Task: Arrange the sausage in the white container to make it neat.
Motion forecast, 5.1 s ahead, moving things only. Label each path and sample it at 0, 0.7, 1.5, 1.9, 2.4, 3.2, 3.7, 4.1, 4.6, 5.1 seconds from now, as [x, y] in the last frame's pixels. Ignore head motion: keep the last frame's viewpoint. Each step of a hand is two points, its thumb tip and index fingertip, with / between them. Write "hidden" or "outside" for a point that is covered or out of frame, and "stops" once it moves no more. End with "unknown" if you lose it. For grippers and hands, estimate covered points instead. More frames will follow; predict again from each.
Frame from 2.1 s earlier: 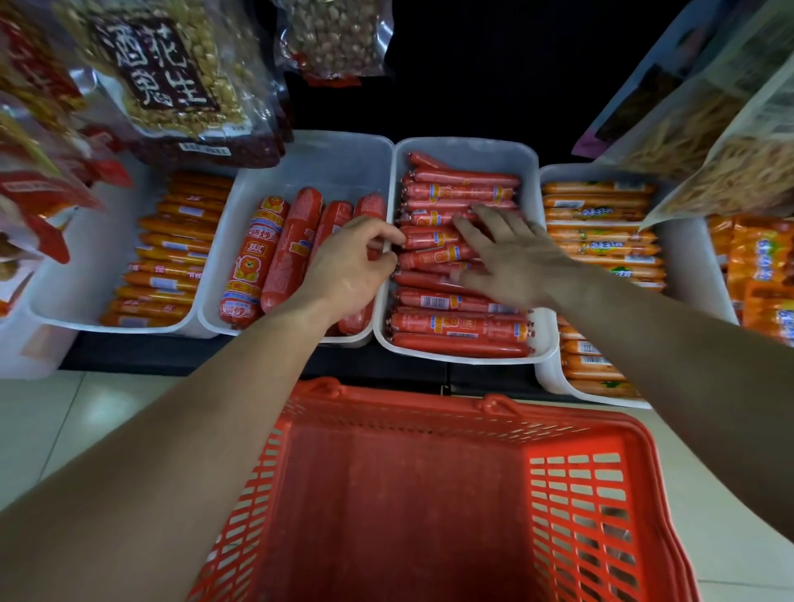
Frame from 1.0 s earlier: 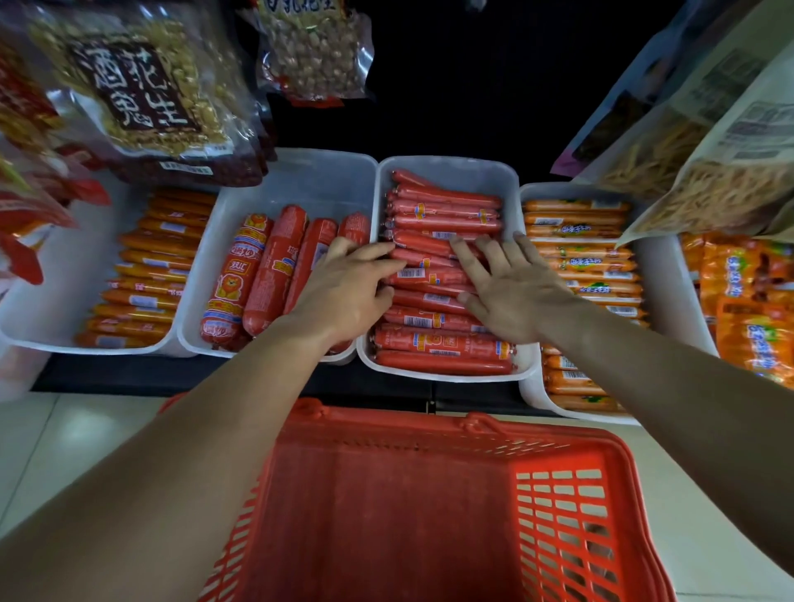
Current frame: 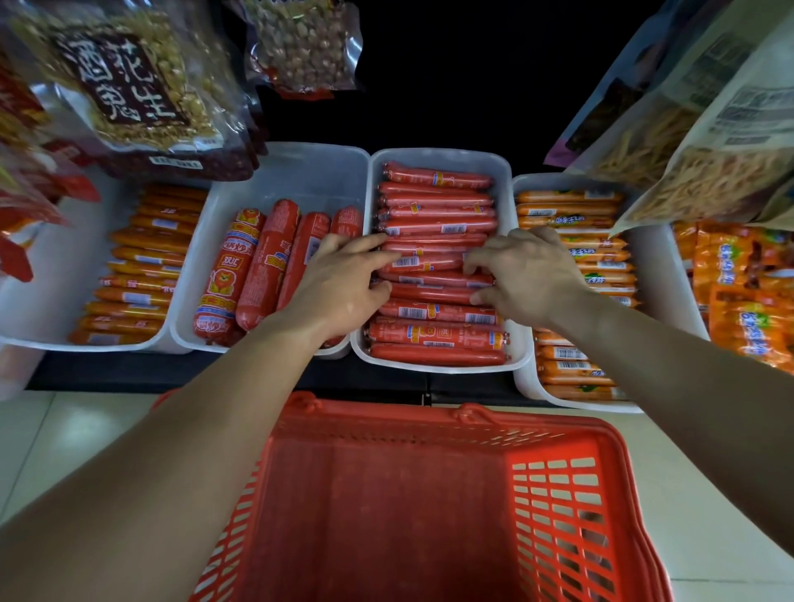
left hand: [391, 274]/[401, 242] [395, 283]/[411, 262] [394, 287]/[406, 274] [408, 287]/[427, 266] [409, 292]/[430, 266] [418, 259]/[423, 212] [397, 250]/[402, 230] [367, 230]/[369, 195] [362, 230]/[365, 201] [355, 232]/[363, 201]
right hand: [466, 293]/[464, 262] [468, 288]/[465, 261] [458, 301]/[469, 280] [464, 288]/[468, 306] [457, 295]/[466, 297] [450, 251]/[456, 197] [428, 266]/[432, 214] [389, 204]/[401, 156] [374, 212]/[390, 165] [395, 212]/[422, 165]

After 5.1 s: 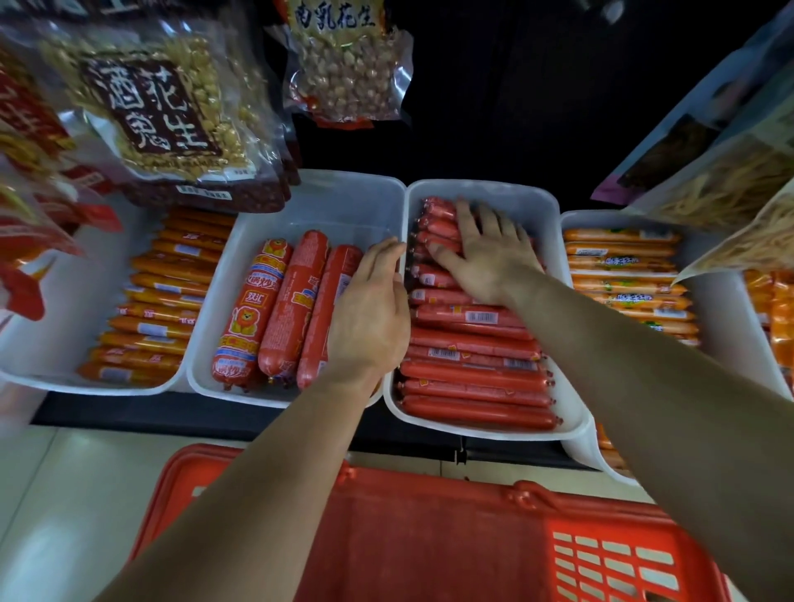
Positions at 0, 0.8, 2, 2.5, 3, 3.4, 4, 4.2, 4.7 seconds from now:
left hand: [391, 272]/[400, 238] [391, 272]/[403, 240] [397, 279]/[408, 250] [405, 289]/[408, 248] [408, 289]/[412, 248] [407, 291]/[411, 250] [407, 288]/[412, 250] [414, 242]/[414, 216] [450, 224]/[434, 207]
right hand: [431, 248]/[461, 197] [437, 349]/[441, 257] [417, 379]/[392, 347] [415, 397]/[402, 380] [422, 399]/[407, 387] [443, 323]/[417, 303] [447, 299]/[468, 223] [445, 259]/[473, 201] [470, 238]/[473, 205]

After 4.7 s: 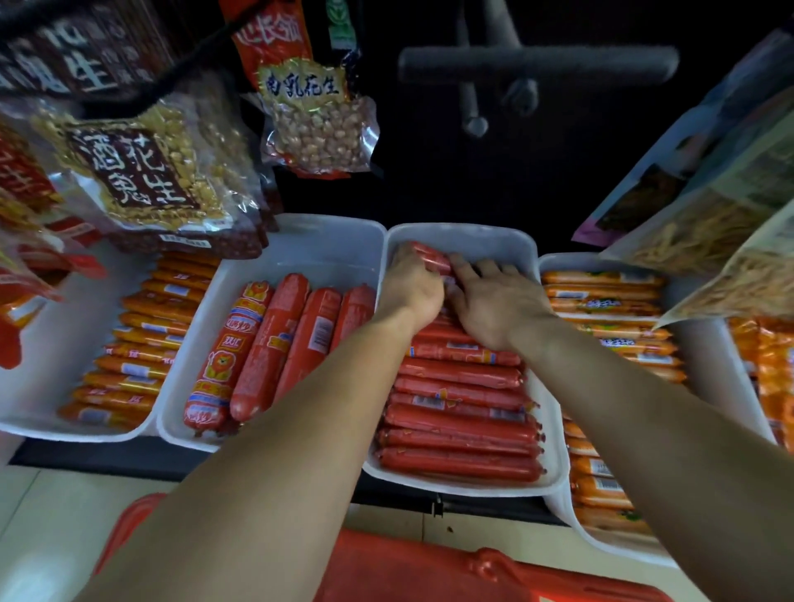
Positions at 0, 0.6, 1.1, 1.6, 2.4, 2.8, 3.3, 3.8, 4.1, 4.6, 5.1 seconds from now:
bunch of thin red sausages: [459, 362] [457, 366] [455, 364] [455, 360] [456, 355] [456, 353] [451, 333] stops
thick red sausage with cartoon label: [228, 355] [228, 355] [228, 355] [228, 355] [228, 355] [228, 355] [228, 355] [228, 355] [228, 355] [217, 355] [208, 359]
thick red sausage: [269, 348] [269, 348] [269, 348] [269, 348] [269, 348] [269, 348] [269, 348] [269, 348] [269, 348] [274, 351] [267, 364]
left hand: [428, 267]/[414, 250] [434, 265]/[417, 232] [425, 269]/[418, 268] [393, 318]/[398, 277] [379, 317]/[385, 283] [382, 320]/[383, 283] [231, 417]/[241, 363] [241, 408]/[247, 348] [259, 393]/[260, 331] [219, 437]/[197, 327] [217, 452]/[202, 329]
right hand: [447, 282]/[453, 248] [443, 323]/[469, 262] [443, 372]/[470, 275] [426, 359]/[436, 283] [415, 359]/[407, 299] [431, 340]/[458, 275] [362, 431]/[394, 382] [282, 442]/[299, 369] [283, 401]/[298, 333] [234, 309]/[281, 282] [212, 306]/[251, 286]

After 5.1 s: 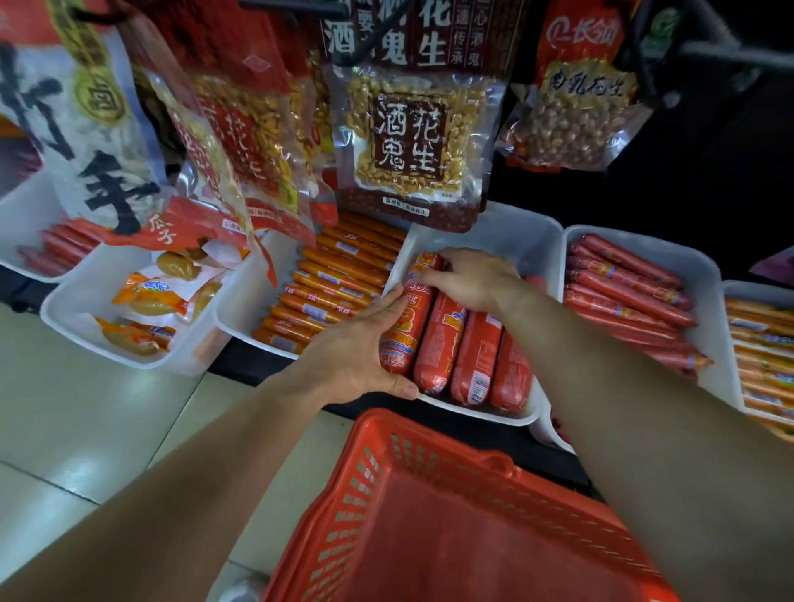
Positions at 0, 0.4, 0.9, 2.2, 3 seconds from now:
thick red sausage with cartoon label: [409, 314] [410, 312] [408, 312] [436, 317] [436, 317]
thick red sausage: [443, 330] [447, 326] [440, 330] [475, 322] [475, 322]
left hand: [420, 396]/[406, 287] [420, 392]/[407, 286] [420, 393]/[406, 288] [613, 363]/[604, 302] [622, 338]/[605, 296]
right hand: [414, 268]/[431, 257] [455, 270]/[490, 277] [417, 276]/[436, 250] [649, 379]/[670, 325] [684, 370]/[697, 346]

